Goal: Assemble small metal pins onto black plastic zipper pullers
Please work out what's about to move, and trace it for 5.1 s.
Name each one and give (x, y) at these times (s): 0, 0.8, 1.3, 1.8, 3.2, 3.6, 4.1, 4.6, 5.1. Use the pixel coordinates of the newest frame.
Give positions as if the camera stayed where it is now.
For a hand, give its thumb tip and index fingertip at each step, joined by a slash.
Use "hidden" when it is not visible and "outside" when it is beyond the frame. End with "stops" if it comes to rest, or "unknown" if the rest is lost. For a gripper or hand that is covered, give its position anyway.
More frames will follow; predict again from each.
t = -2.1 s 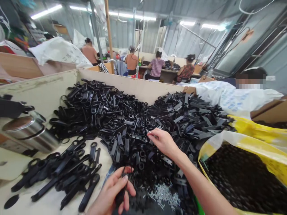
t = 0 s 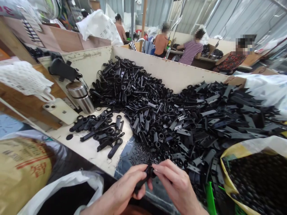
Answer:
black plastic puller with ring end: (143, 179) (151, 193) (140, 174) (136, 182) (126, 152) (128, 160) (134, 173) (136, 175) (138, 173)
left hand: (146, 172)/(151, 169) (152, 195)/(160, 186) (133, 182)/(140, 166) (140, 193)/(138, 185) (125, 153)/(126, 154) (131, 159)/(132, 160) (146, 169)/(143, 172) (147, 170)/(146, 180) (149, 170)/(147, 180)
right hand: (158, 170)/(150, 168) (157, 187)/(156, 166) (145, 172)/(142, 168) (142, 175)/(139, 172) (160, 186)/(155, 183) (167, 182)/(162, 182) (157, 179)/(154, 181) (148, 171)/(143, 172) (149, 171)/(147, 176)

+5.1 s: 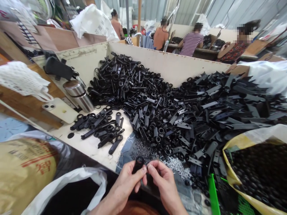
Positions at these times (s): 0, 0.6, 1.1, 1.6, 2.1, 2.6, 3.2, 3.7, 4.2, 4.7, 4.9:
black plastic puller with ring end: (138, 167) (137, 169) (138, 169) (139, 169) (141, 172) (144, 178) (144, 173) (142, 173) (140, 171) stops
thin silver metal pin: hidden hidden hidden hidden hidden hidden hidden hidden (145, 182) (145, 174) (143, 173)
left hand: (149, 164)/(147, 173) (149, 167)/(146, 175) (151, 169)/(147, 175) (151, 171)/(146, 176) (152, 173)/(140, 174) (148, 183)/(151, 175) (149, 183)/(146, 175) (148, 180)/(146, 179) (147, 174)/(145, 175) (144, 170)/(143, 170) (144, 171)/(144, 172)
right hand: (149, 165)/(147, 170) (149, 167)/(147, 172) (150, 169)/(149, 175) (150, 169)/(149, 175) (153, 177)/(150, 175) (156, 176)/(154, 175) (151, 173)/(148, 173) (149, 176)/(145, 180) (150, 180)/(142, 174) (158, 184)/(145, 173) (155, 184)/(143, 173)

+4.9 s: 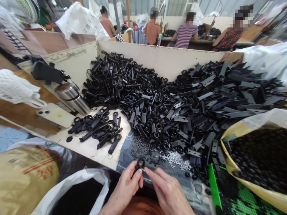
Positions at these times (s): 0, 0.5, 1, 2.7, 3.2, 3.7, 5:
black plastic puller with ring end: (138, 167) (136, 168) (137, 168) hidden (142, 157) (140, 156) (147, 166)
thin silver metal pin: (143, 170) (141, 170) (141, 171) (178, 115) hidden hidden hidden
flat black plastic lever piece: hidden hidden hidden hidden (151, 161) (148, 167) hidden
right hand: (154, 179)/(143, 169) (153, 180)/(142, 170) (151, 183)/(142, 176) (183, 119)/(181, 119) (149, 162)/(149, 161) (146, 163)/(143, 164) (147, 164)/(146, 168)

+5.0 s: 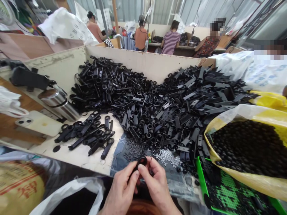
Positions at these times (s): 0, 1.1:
black plastic puller with ring end: (140, 166) (138, 173)
left hand: (139, 172)/(142, 165) (137, 180)/(141, 167)
right hand: (139, 164)/(139, 169) (130, 181)/(125, 173)

